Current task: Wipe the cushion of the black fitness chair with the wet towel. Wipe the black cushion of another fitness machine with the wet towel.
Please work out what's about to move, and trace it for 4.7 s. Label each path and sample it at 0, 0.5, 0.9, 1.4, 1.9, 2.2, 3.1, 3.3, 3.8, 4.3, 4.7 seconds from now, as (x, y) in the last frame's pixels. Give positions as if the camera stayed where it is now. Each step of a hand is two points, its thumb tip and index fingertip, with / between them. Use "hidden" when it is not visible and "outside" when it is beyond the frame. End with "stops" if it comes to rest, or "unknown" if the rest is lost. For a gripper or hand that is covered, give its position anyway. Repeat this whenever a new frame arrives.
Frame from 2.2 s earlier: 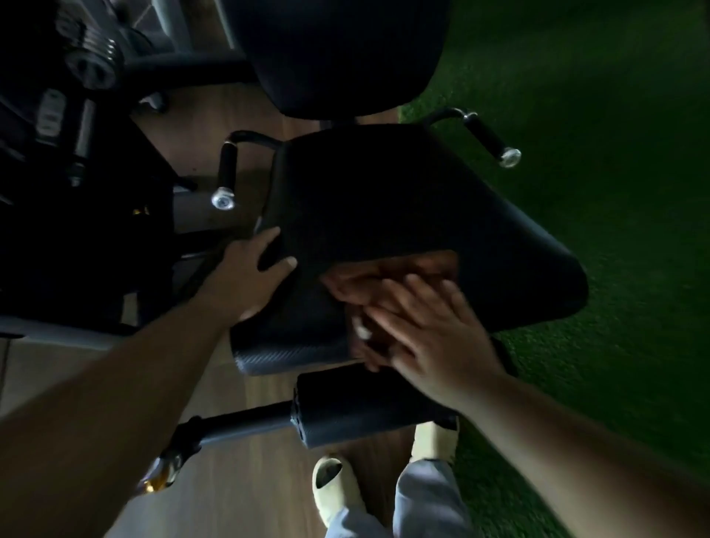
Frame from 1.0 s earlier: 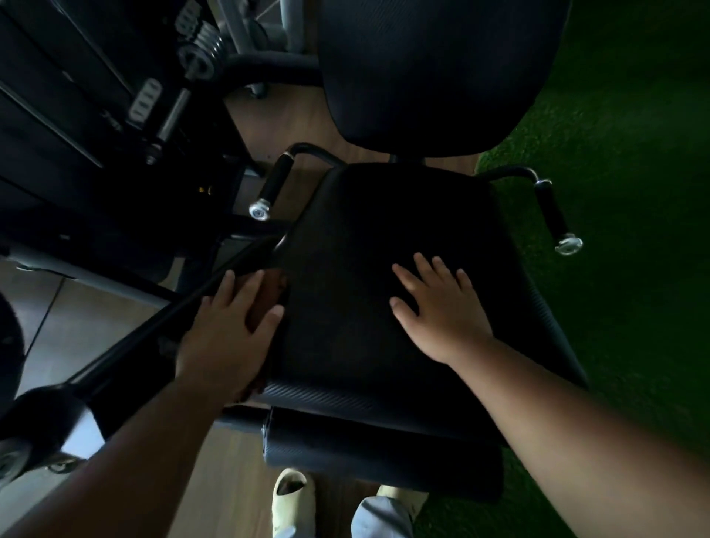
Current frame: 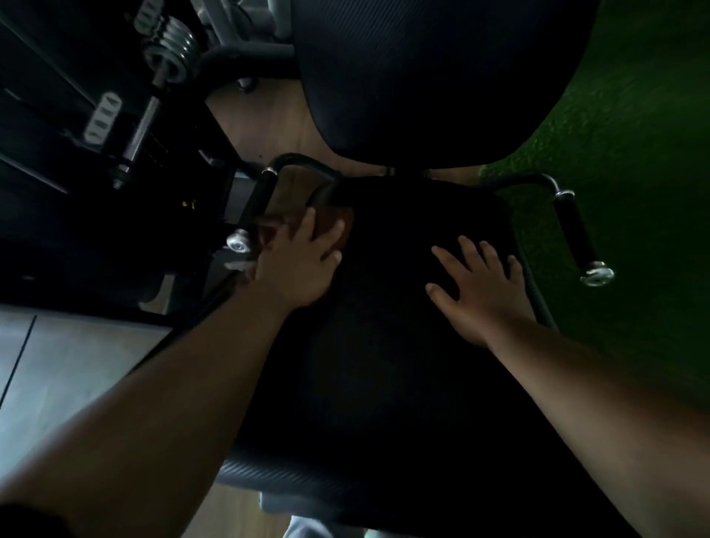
brown towel: (300, 244) (331, 189) (332, 304) (375, 255) (406, 349) (453, 259) outside hidden hidden hidden hidden
left hand: (339, 254)/(342, 219) (374, 209)/(386, 185) (376, 357)/(404, 328) (428, 285)/(441, 253) (309, 354)/(283, 317) (309, 362)/(280, 319) outside unknown
right hand: (432, 283)/(438, 244) (431, 281)/(440, 240) (434, 279)/(438, 243) (464, 260)/(456, 242) (373, 379)/(370, 311) (417, 273)/(424, 239) outside unknown

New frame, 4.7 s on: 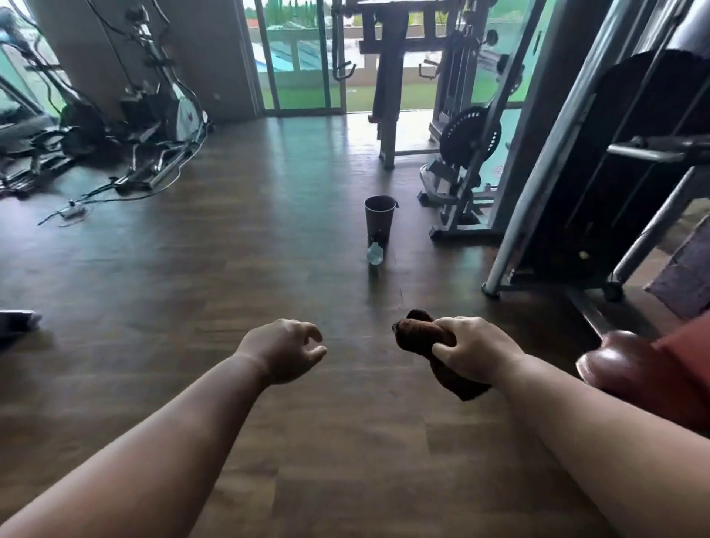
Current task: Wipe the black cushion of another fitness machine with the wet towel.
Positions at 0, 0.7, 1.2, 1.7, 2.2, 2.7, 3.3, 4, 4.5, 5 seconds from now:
brown towel: (437, 349) (397, 183) (353, 145) (351, 122) (345, 102) (354, 93) (389, 87) (414, 95) (434, 107) (447, 130)
left hand: (325, 340)/(322, 335) (338, 182)/(335, 186) (305, 144)/(304, 147) (314, 117)/(314, 119) (316, 100)/(316, 102) (333, 88)/(334, 90) (372, 84)/(373, 87) (414, 89)/(416, 92) (433, 102)/(435, 105) (445, 126)/(449, 127)
right hand: (433, 341)/(427, 334) (395, 180)/(394, 181) (349, 139)/(350, 143) (350, 119)/(351, 122) (343, 98)/(345, 101) (353, 90)/(355, 94) (388, 85)/(390, 88) (414, 92)/(417, 96) (435, 105)/(436, 108) (438, 130)/(445, 131)

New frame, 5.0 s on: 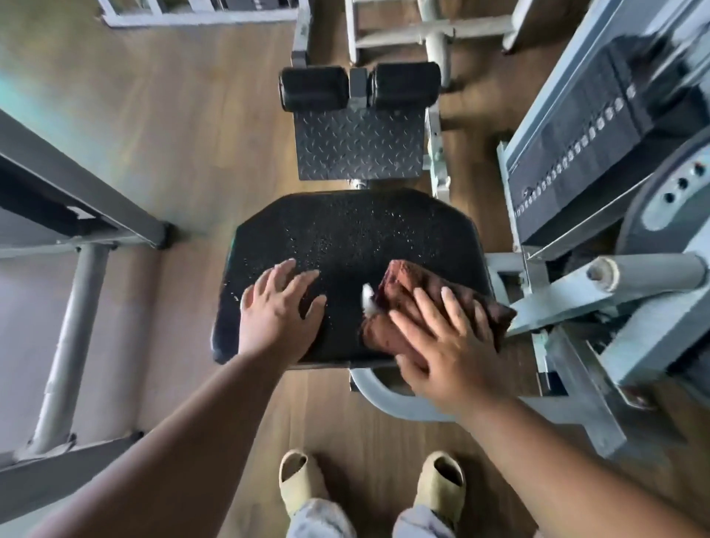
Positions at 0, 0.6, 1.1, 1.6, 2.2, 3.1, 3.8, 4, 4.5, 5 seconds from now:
brown towel: (427, 313) (433, 323) (463, 297) (459, 267) (406, 208) (393, 208) (406, 328) (434, 298) (377, 301) (297, 296)
left hand: (322, 299)/(314, 276) (327, 295)/(318, 270) (326, 295)/(317, 270) (325, 295)/(317, 269) (323, 295)/(316, 269) (323, 297)/(316, 271) (318, 294)/(317, 269) (315, 290)/(316, 268) (405, 328)/(392, 278) (351, 291)/(319, 250)
right hand: (402, 356)/(398, 315) (428, 351)/(418, 312) (452, 317)/(445, 283) (444, 266)/(437, 238) (380, 222)/(376, 195) (373, 217)/(371, 191) (405, 359)/(393, 322) (399, 319)/(402, 283) (448, 276)/(442, 254) (424, 279)/(418, 253)

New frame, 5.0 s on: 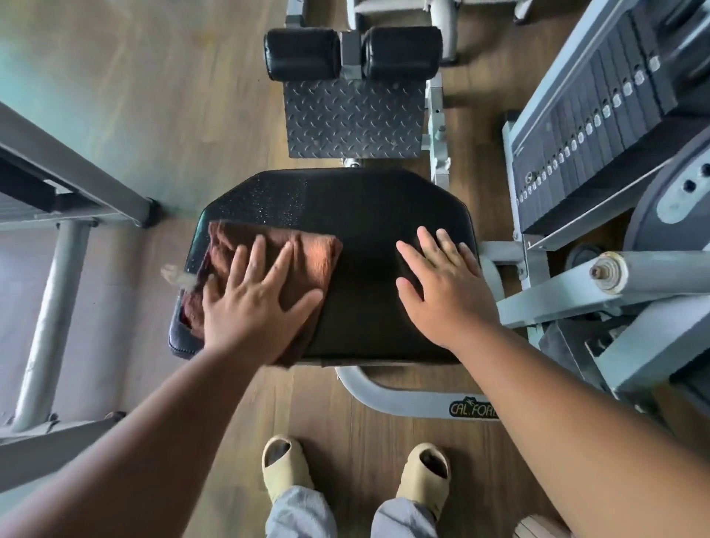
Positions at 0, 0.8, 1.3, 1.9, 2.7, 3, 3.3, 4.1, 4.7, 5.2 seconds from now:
brown towel: (264, 286) (237, 300) (224, 290) (247, 251) (276, 195) (336, 213) (199, 285) (233, 213) (194, 314) (287, 332)
left hand: (324, 282)/(291, 235) (284, 322)/(272, 271) (271, 319)/(270, 271) (291, 274)/(291, 233) (326, 199)/(322, 168) (360, 238)/(363, 201) (239, 293)/(233, 259) (252, 199)/(232, 177) (228, 313)/(188, 288) (320, 368)/(314, 326)
right hand: (407, 271)/(403, 241) (386, 258)/(397, 221) (384, 256)/(395, 219) (386, 258)/(395, 219) (386, 256)/(409, 212) stops

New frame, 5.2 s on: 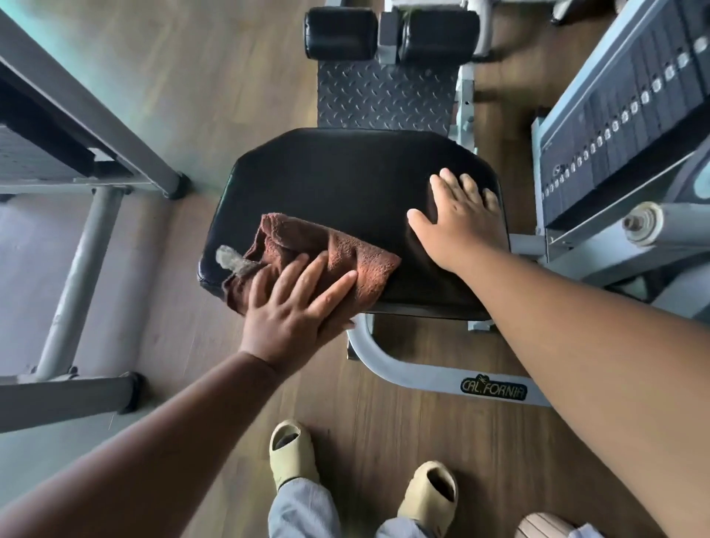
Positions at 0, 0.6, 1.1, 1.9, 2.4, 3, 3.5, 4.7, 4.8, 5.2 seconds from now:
brown towel: (311, 272) (334, 265) (367, 257) (439, 276) (484, 229) (476, 211) (459, 173) (339, 148) (295, 158) (432, 169)
left hand: (339, 310)/(337, 269) (368, 309)/(370, 269) (266, 226)/(271, 203) (345, 205)/(344, 191) (347, 211)/(342, 195) (349, 209)/(341, 192) (257, 208)/(236, 182) (249, 217)/(228, 188) (249, 216)/(227, 185) (235, 212)/(225, 187)
right hand: (417, 207)/(438, 173) (426, 203)/(432, 179) (309, 271)/(344, 220) (381, 305)/(395, 256) (463, 204)/(502, 167) (449, 186)/(479, 159) (419, 154)/(435, 135) (295, 149)/(315, 121) (263, 179)/(269, 146) (377, 154)/(399, 134)

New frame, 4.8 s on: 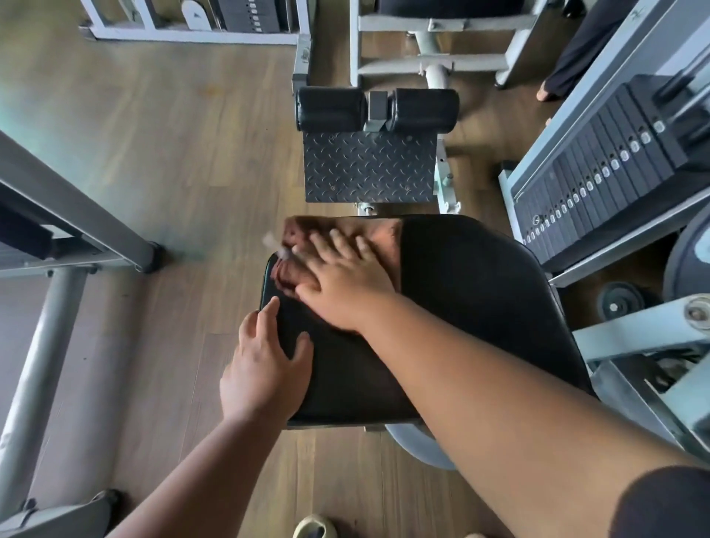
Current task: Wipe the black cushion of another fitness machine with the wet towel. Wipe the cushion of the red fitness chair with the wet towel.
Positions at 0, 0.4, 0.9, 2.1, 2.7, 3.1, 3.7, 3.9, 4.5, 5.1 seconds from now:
brown towel: (338, 257) (479, 259) (373, 316) (517, 536) hidden hidden hidden hidden hidden hidden
left hand: (302, 329)/(270, 294) (288, 327)/(267, 296) (253, 375)/(259, 358) outside unknown
right hand: (309, 284)/(307, 245) (424, 247)/(435, 222) (340, 330)/(329, 288) (489, 516)/(459, 449) unknown

